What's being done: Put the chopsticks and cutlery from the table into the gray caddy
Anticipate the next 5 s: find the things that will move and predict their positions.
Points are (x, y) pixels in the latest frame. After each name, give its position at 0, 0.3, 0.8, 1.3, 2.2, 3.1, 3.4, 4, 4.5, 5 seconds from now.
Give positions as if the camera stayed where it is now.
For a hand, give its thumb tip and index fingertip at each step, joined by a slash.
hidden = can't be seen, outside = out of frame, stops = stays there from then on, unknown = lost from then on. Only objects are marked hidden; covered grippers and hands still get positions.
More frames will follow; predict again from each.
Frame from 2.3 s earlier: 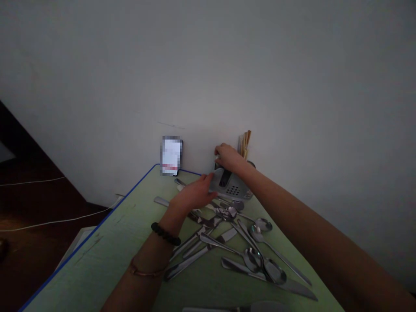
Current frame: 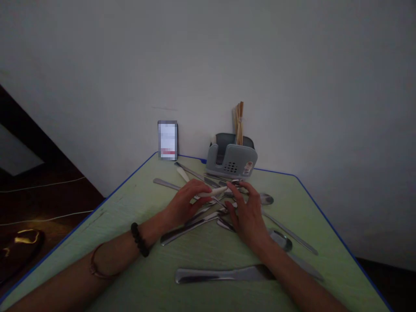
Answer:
white-handled fork: (214, 192) (218, 200) (219, 197) (224, 196) (233, 203) (224, 194) (228, 196) (224, 197) (222, 199) (221, 195)
left hand: (210, 198)/(211, 193) (208, 198)/(209, 189) (204, 191)/(204, 176) (209, 198)/(209, 173) (214, 208)/(218, 200) (203, 188)/(205, 191) (205, 193)/(214, 189) (211, 200)/(211, 190) (208, 195)/(205, 198) (210, 197)/(211, 193)
right hand: (230, 201)/(228, 183) (227, 202)/(224, 196) (227, 207)/(221, 203) (230, 202)/(226, 201) (225, 204)/(225, 204) (233, 200)/(230, 192) (240, 194)/(239, 194) (235, 199)/(234, 195) (231, 200)/(232, 197) (233, 197)/(233, 189)

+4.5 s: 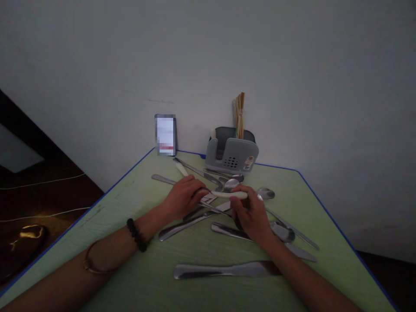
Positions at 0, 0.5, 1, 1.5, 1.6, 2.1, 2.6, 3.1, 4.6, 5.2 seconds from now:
white-handled fork: (222, 194) (220, 190) (223, 195) (221, 193) (222, 191) (212, 164) (231, 109) (216, 133) stops
left hand: (208, 190)/(205, 193) (209, 193)/(211, 188) (208, 191)/(208, 196) (206, 188)/(206, 190) (205, 187)/(205, 189) (199, 172)/(201, 180) (206, 183)/(209, 182) (205, 185)/(209, 184) stops
right hand: (231, 195)/(232, 192) (233, 193)/(233, 185) (237, 193)/(234, 186) (237, 192)/(235, 189) (238, 191)/(235, 186) (215, 141)/(217, 143) (227, 100)/(230, 96) (213, 136)/(215, 131) (218, 133)/(220, 126) (218, 131)/(218, 121)

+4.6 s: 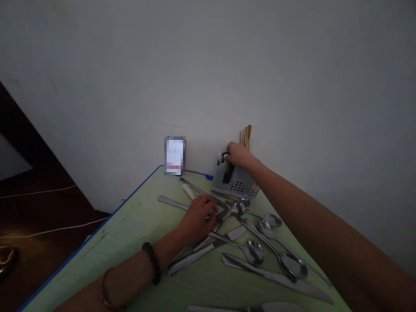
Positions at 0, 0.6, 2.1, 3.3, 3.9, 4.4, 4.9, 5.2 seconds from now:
white-handled fork: (226, 158) (225, 160) (230, 167) stops
white-handled spoon: (190, 193) (190, 193) (198, 194) (228, 223) (232, 223) (236, 225) (260, 248) (253, 245)
left hand: (213, 213)/(217, 213) (213, 213)/(217, 213) (197, 194)/(201, 191) (228, 223)/(226, 216) (225, 222)/(224, 216) (227, 225)/(226, 222) (228, 226)/(230, 226) (228, 229)/(231, 218)
right hand: (225, 158)/(227, 151) (228, 159)/(228, 149) (242, 231)/(238, 219) (245, 229)/(238, 222) (247, 232)/(240, 221) (249, 232)/(241, 223) (256, 235)/(249, 232) (248, 246)/(245, 235)

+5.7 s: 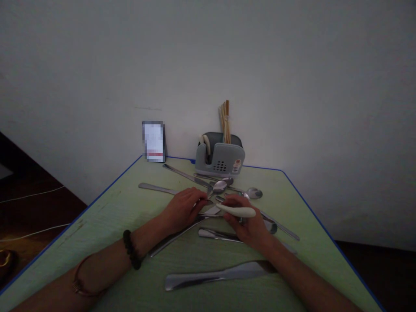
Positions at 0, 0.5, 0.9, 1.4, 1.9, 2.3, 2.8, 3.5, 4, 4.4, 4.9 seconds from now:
white-handled spoon: (229, 209) (220, 196) (218, 198) (214, 198) (216, 198) (213, 202) (214, 204) (223, 191) (217, 117) (207, 130) (204, 138)
left hand: (205, 200)/(207, 201) (200, 193)/(208, 189) (204, 197)/(207, 190) (205, 199)/(205, 193) (206, 201)/(210, 194) (206, 202)/(205, 200) (204, 203)/(204, 204) (201, 191)/(207, 192) (201, 189)/(204, 193) stops
right hand: (225, 213)/(224, 198) (234, 201)/(233, 195) (232, 204)/(229, 197) (227, 206)/(224, 197) (229, 204)/(225, 195) (226, 207)/(222, 197) (226, 207)/(224, 197) (233, 190)/(235, 186) (216, 118)/(219, 106) (205, 132)/(206, 126) (204, 141)/(206, 138)

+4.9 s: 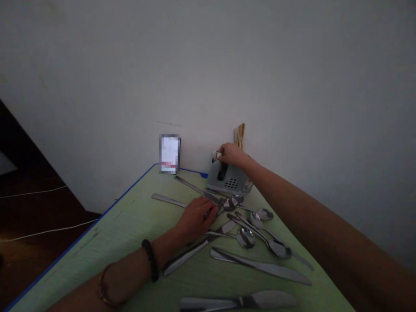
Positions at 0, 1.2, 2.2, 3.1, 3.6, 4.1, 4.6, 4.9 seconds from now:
black-handled spoon: hidden (238, 219) (235, 212) (243, 226) (243, 224) (240, 218) (239, 216) (238, 227)
steel table knife: (261, 265) (261, 265) (263, 233) hidden hidden hidden hidden (266, 239)
long round steel spoon: (229, 236) (229, 236) (222, 226) (228, 240) stops
slim steel utensil: hidden (189, 247) (189, 251) hidden hidden (191, 236) stops
left hand: (216, 208)/(217, 214) (216, 220)/(214, 202) (217, 218)/(214, 203) (217, 217)/(215, 215) (219, 212)/(217, 210) (211, 197)/(210, 199) (212, 196)/(208, 195) (222, 210)/(216, 209)
right hand: (218, 159)/(220, 155) (242, 246)/(244, 216) (240, 289)/(237, 226) (252, 235)/(246, 227) (252, 233)/(248, 222) (257, 225)/(252, 214) (259, 226)/(249, 215) (246, 237)/(238, 224)

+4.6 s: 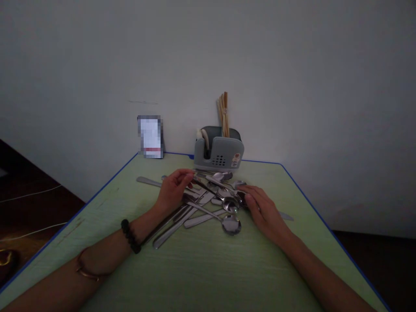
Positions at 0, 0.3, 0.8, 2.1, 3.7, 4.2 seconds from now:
black-handled spoon: (225, 191) (225, 200) (227, 163) (217, 104) (210, 130) (210, 130)
left hand: (194, 173)/(193, 174) (205, 186)/(201, 186) (210, 156)/(203, 157) (201, 162)/(199, 165) (202, 160)/(197, 142) (193, 195)/(200, 182)
right hand: (244, 197)/(234, 188) (231, 209)/(224, 198) (238, 166)/(234, 167) (219, 84)/(219, 94) (240, 137)/(237, 140) (223, 194)/(218, 183)

